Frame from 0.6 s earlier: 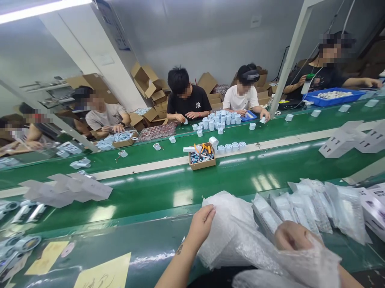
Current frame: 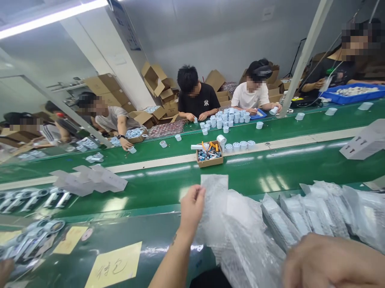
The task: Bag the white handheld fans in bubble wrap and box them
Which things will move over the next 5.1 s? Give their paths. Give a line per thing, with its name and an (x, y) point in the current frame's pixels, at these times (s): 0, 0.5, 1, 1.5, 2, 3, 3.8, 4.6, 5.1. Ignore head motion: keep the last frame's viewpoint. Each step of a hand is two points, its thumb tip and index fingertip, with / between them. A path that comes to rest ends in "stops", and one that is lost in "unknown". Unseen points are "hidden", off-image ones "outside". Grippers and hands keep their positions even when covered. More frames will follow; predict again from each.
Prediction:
bunch of bubble wrap bags: (256, 256) (248, 258) (272, 260) (242, 254) (271, 250) (246, 232) (285, 255) (263, 260) (283, 245)
left hand: (208, 191)/(209, 192) (243, 253)/(246, 259) (209, 224)/(210, 222) (229, 231)/(236, 223) (227, 197)/(219, 201) (219, 197)/(242, 197) (209, 192)/(203, 178) (234, 257)/(235, 257) (224, 212)/(220, 208)
right hand: (294, 281)/outside (285, 268)/(264, 275) (306, 270)/(277, 265) (259, 252)/(237, 253) (297, 247)/(274, 243) (273, 233)/(261, 240) (292, 234)/(278, 240) unknown

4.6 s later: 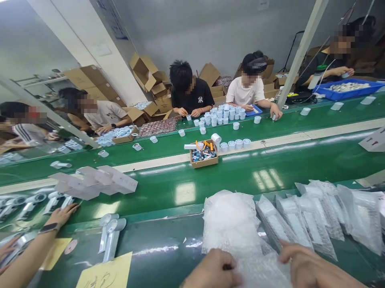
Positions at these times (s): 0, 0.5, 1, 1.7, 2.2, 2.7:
bunch of bubble wrap bags: (262, 272) (284, 262) (328, 271) (250, 270) (226, 253) (214, 247)
loose bubble wrap bag: hidden hidden hidden (195, 250) (181, 211) (191, 204)
left hand: (231, 269)/(232, 269) (220, 218)/(215, 214) (213, 274)/(215, 277) (191, 245)/(187, 250) (205, 266)/(210, 259) (189, 203)/(189, 208)

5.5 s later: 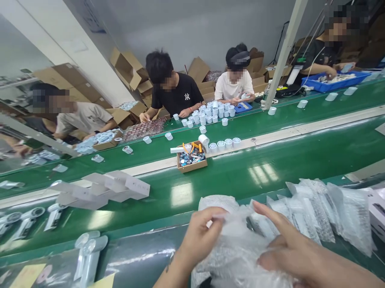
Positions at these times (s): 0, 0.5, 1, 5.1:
bunch of bubble wrap bags: (244, 256) (261, 273) outside (267, 263)
left hand: (222, 220)/(229, 219) (227, 259)/(233, 260) (211, 228)/(205, 227) (236, 272)/(231, 258)

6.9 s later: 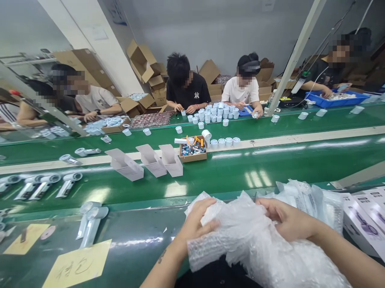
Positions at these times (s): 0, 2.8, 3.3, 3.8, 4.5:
bunch of bubble wrap bags: (256, 240) (245, 260) (247, 279) (257, 262) (221, 244)
left hand: (222, 224)/(220, 205) (213, 225)/(210, 225) (217, 237)/(225, 239) (213, 238)/(213, 223) (200, 227)/(205, 223)
right hand: (266, 241)/(256, 224) (247, 249)/(236, 240) (245, 251)/(233, 231) (241, 227)/(234, 219) (218, 219)/(216, 214)

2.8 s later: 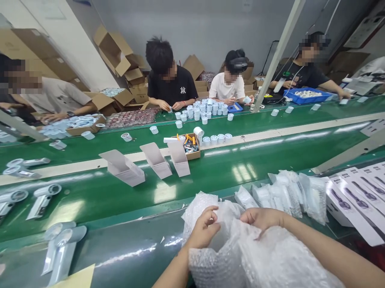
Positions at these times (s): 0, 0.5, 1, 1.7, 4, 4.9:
bunch of bubble wrap bags: (256, 256) (267, 274) (274, 253) (228, 243) (216, 212) (216, 212)
white handheld fan: (66, 251) (66, 251) (66, 251) (66, 251) (83, 242) (192, 254)
left hand: (218, 225)/(214, 226) (230, 239)/(236, 239) (220, 239)/(218, 223) (201, 229)/(206, 224) (99, 249)/(99, 263) (174, 234)/(178, 233)
right hand: (259, 244)/(244, 236) (258, 247)/(241, 228) (258, 224)/(248, 217) (221, 217)/(218, 213) (172, 222)/(173, 228) (191, 262)/(183, 235)

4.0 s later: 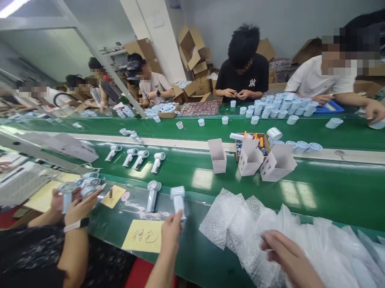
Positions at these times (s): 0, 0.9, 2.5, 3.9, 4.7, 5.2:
single bubble wrap bag: (218, 218) (218, 218) hidden (270, 158) (286, 164) hidden
white handheld fan: (179, 203) outside outside (331, 154) (364, 163) hidden
white product box: (278, 164) (278, 164) (278, 164) (301, 170) (313, 174) (359, 183)
left hand: (184, 213)/(184, 223) (263, 243)/(263, 242) unknown
right hand: (256, 228)/(250, 231) outside/(276, 252) outside (307, 172)/(311, 159) (317, 174)/(317, 162) unknown

